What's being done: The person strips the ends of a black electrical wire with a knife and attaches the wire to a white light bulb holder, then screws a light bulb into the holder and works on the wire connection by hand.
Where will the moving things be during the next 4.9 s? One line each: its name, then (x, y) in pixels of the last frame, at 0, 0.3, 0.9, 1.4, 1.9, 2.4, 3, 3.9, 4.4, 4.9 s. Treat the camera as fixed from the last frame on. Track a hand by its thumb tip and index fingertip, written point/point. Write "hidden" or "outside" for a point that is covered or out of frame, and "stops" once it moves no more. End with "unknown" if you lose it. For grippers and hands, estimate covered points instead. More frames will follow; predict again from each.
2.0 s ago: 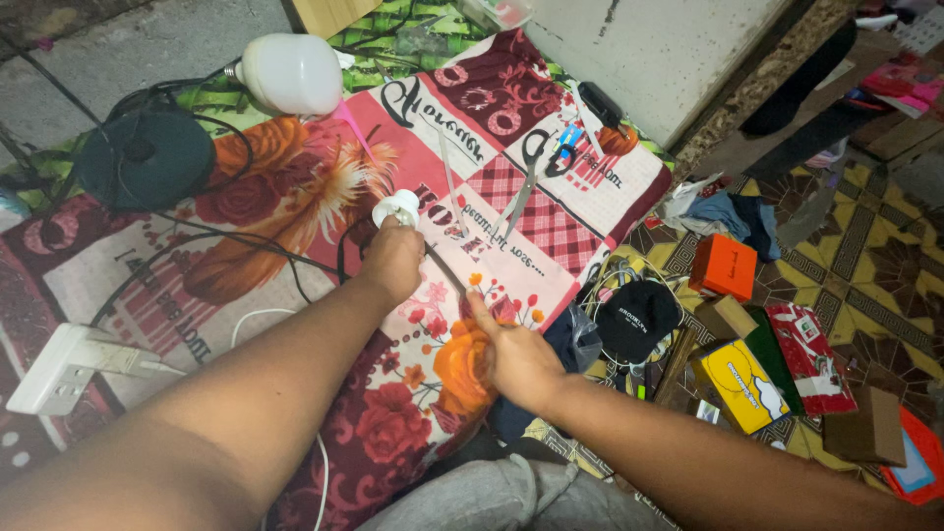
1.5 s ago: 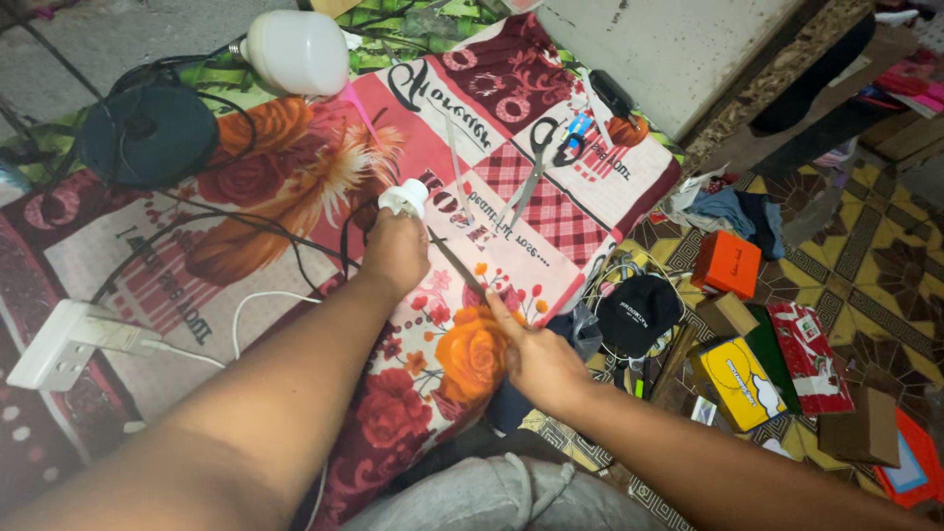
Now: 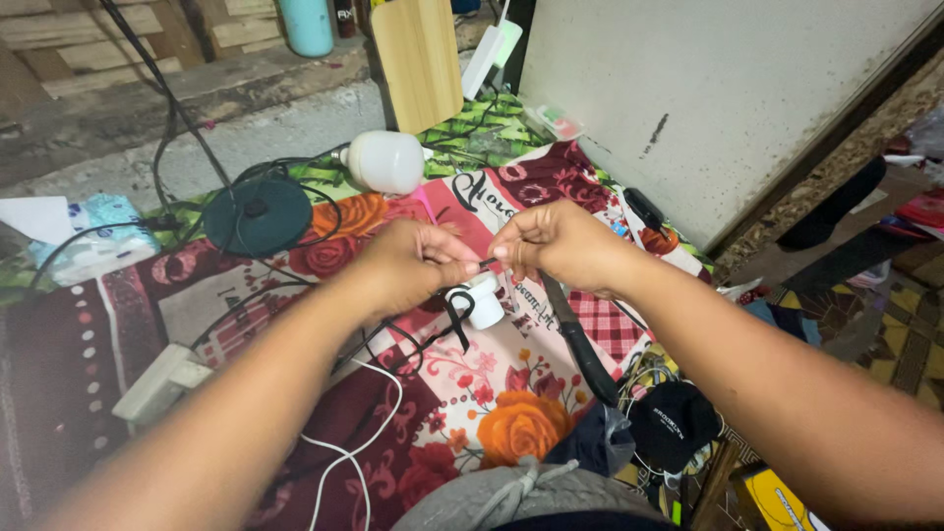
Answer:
white light bulb holder: (476, 301) (456, 285) (462, 269) (464, 272) (480, 314) (464, 318) (453, 341) (463, 319) (461, 303) (453, 306)
black electrical wire: (450, 322) (430, 314) (404, 347) (407, 348) (439, 327) (416, 358) (450, 350) (436, 334) (431, 322) (421, 331)
left hand: (475, 274)/(478, 269) (459, 262)/(462, 261) (461, 239)/(458, 239) (472, 244)/(469, 241) (471, 283)/(473, 275) (466, 299)/(462, 296) (467, 316)/(466, 310) (468, 296)/(470, 292) (467, 281)/(467, 275) (460, 282)/(464, 285)
right hand: (497, 254)/(493, 260) (493, 260)/(491, 270) (480, 237)/(482, 238) (490, 239)/(492, 239) (490, 293)/(484, 281) (485, 299)/(494, 297) (488, 308)/(483, 312) (489, 283)/(486, 289) (497, 269)/(495, 277) (486, 288)/(490, 276)

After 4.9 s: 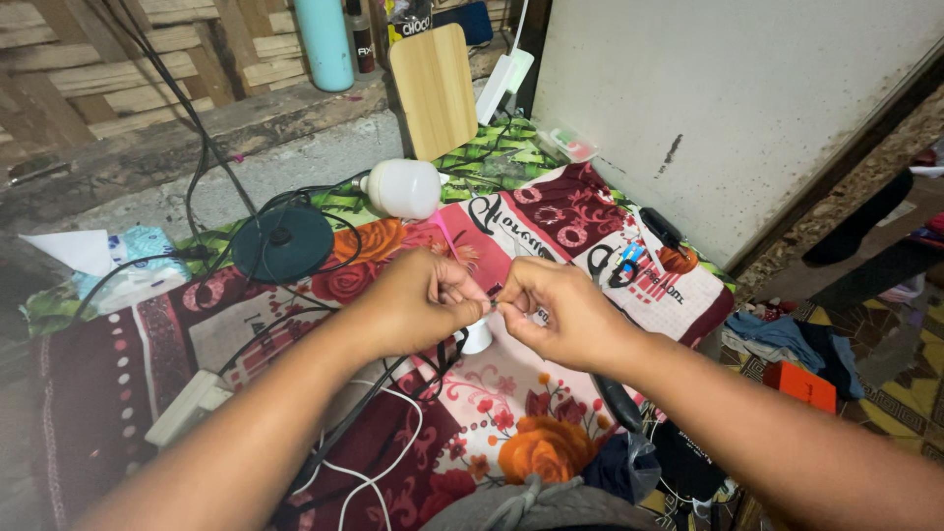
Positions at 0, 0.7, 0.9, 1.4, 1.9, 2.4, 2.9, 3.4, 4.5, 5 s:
black-handled knife: (608, 388) (608, 388) (608, 388) (608, 388) (608, 388) (608, 388) (608, 388) (570, 304) (531, 382) (534, 373)
white light bulb holder: (474, 336) (470, 346) (476, 347) (479, 355) (481, 365) (485, 383) (510, 386) (460, 356) (445, 307) (445, 301)
black electrical wire: (443, 361) (438, 371) (451, 368) (428, 391) (479, 364) (463, 391) (460, 381) (475, 408) (469, 376) (470, 369)
left hand: (479, 313)/(484, 316) (484, 318)/(479, 319) (482, 322)/(475, 322) (479, 331)/(478, 327) (482, 345)/(478, 331) (485, 349)/(472, 351) (484, 333)/(491, 347) (470, 335)/(468, 330) (470, 347)/(465, 343) (466, 341)/(462, 341)
right hand: (505, 319)/(510, 308) (502, 313)/(500, 302) (501, 321)/(501, 307) (505, 333)/(508, 338) (513, 329)/(511, 340) (503, 350)/(509, 346) (510, 340)/(520, 332) (556, 345)/(573, 313) (547, 410)/(554, 406) (550, 397)/(557, 392)

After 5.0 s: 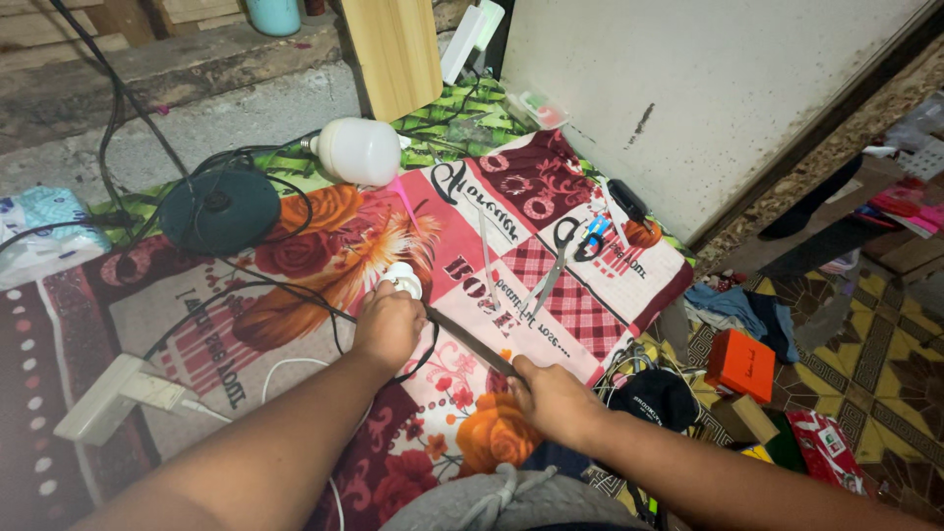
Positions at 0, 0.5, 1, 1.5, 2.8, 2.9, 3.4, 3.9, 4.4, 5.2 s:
black-handled knife: (494, 360) (493, 359) (495, 353) (519, 341) (521, 465) (521, 465) (521, 465) (521, 465) (521, 465) (521, 368)
white light bulb holder: (401, 279) (402, 277) (400, 272) (401, 279) (420, 351) (418, 358) (428, 376) (427, 356) (420, 367) (412, 338)
black electrical wire: (428, 351) (428, 352) (427, 347) (434, 347) (403, 397) (403, 395) (383, 409) (388, 400) (383, 403) (410, 383)
left hand: (424, 321)/(419, 321) (422, 314)/(418, 316) (421, 312)/(418, 312) (426, 322)/(419, 318) (428, 321)/(420, 318) (430, 325)/(424, 323) (441, 341)/(444, 342) (442, 332)/(441, 331) (437, 341)/(426, 340) (396, 289)/(414, 294)
right hand: (511, 382)/(519, 375) (512, 381)/(521, 378) (506, 375)/(511, 365) (530, 361)/(529, 363) (464, 308)/(457, 311) (465, 321)/(461, 318) (474, 358)/(481, 340) (468, 333)/(463, 312) (461, 342)/(460, 343) (493, 325)/(509, 311)

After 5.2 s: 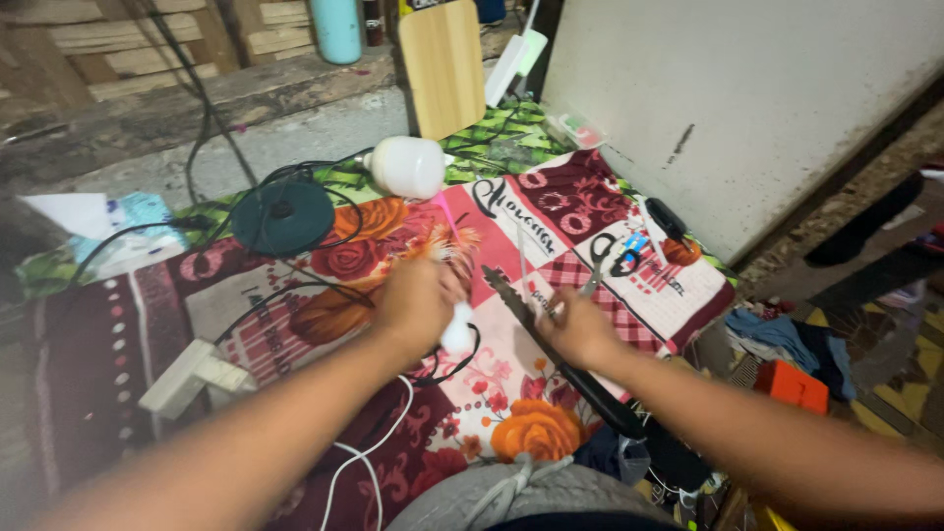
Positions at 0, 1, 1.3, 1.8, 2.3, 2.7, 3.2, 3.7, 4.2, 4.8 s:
black-handled knife: (561, 354) (539, 357) (536, 351) (530, 350) (533, 344) (530, 344) (530, 343) (530, 331) (555, 347) (565, 315)
white light bulb holder: (457, 329) (449, 281) (444, 281) stops
black electrical wire: (454, 370) (470, 345) stops
left hand: (445, 284)/(461, 289) (467, 315)/(465, 317) (455, 316)/(458, 321) (456, 311)/(456, 311) stops
right hand: (531, 325)/(546, 314) (547, 389)/(544, 372) (544, 383)/(542, 360) (539, 382)/(536, 363) (540, 375)/(538, 357) (537, 376)/(535, 357) (539, 378)/(537, 359) (546, 384)/(533, 343) (554, 382)/(548, 356) (561, 344)/(556, 331)

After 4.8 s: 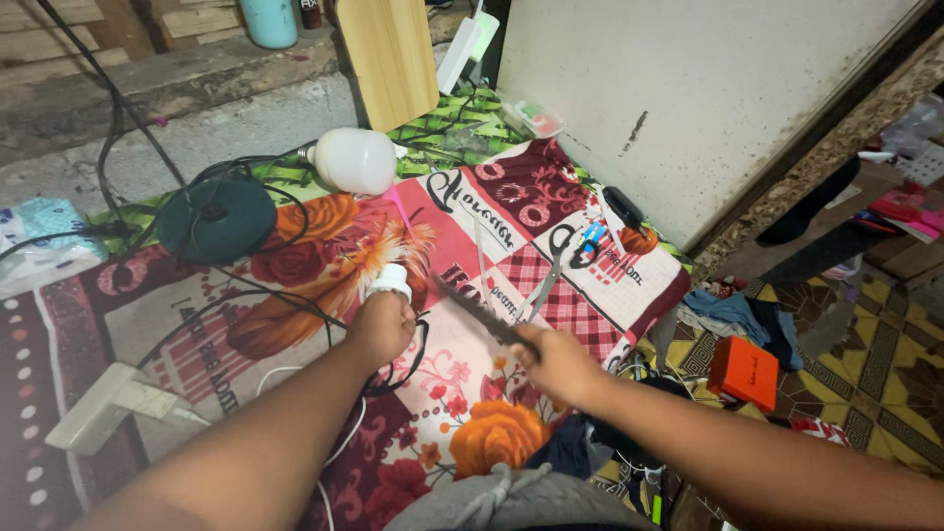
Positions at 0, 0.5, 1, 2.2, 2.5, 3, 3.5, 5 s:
black-handled knife: (504, 333) (499, 400) (499, 400) (499, 400) (499, 400) (499, 400) (499, 400) (471, 375)
white light bulb holder: (389, 282) (412, 336) (401, 344) (415, 365) (403, 351) (402, 338) (400, 327) (379, 291)
black electrical wire: (417, 355) (416, 378) (394, 402) (383, 371) (367, 376) (394, 395) (403, 378) (426, 368)
left hand: (407, 318)/(404, 318) (415, 315)/(413, 312) (406, 315)/(401, 319) (422, 327)/(434, 338) (427, 327)/(430, 326) (416, 341)/(410, 345) (393, 298)/(409, 301) (408, 324)/(406, 326)
right hand: (514, 349)/(510, 336) (460, 291)/(467, 307) (446, 303)/(436, 312) (444, 332)/(439, 323) (443, 322)/(440, 321) (436, 328)/(454, 334) (429, 309)/(423, 295) (485, 389)/(493, 382)

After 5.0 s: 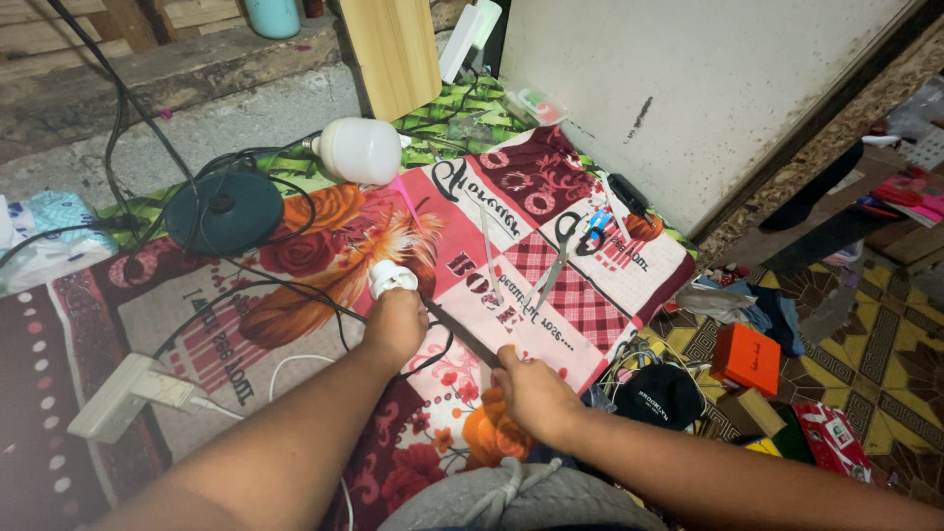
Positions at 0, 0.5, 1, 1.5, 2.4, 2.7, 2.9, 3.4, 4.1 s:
black-handled knife: (488, 357) (492, 353) (484, 350) (484, 337) (494, 346) (498, 326) (500, 318) (519, 360) (519, 360)
white light bulb holder: (391, 279) (392, 278) (393, 276) (397, 271) (390, 276) (388, 272) (405, 274) (422, 260) (441, 312)
black electrical wire: (440, 354) (439, 352) (438, 354) (441, 352) (438, 356) (434, 358) (432, 360) (410, 365) (401, 357)
left hand: (420, 311)/(419, 313) (419, 311)/(417, 311) (421, 307)/(417, 308) (421, 303)/(418, 302) (420, 305)/(413, 311) (418, 301)/(413, 306) (422, 299)/(423, 300) (430, 293)/(428, 292) (449, 287)/(450, 288)
right hand: (500, 372)/(506, 366) (507, 372)/(512, 365) (503, 382)/(505, 364) (492, 389)/(506, 352) (504, 364)/(516, 356) (511, 350)/(517, 339) (514, 336)/(518, 320) (466, 268)/(462, 288) (468, 275)/(471, 274)

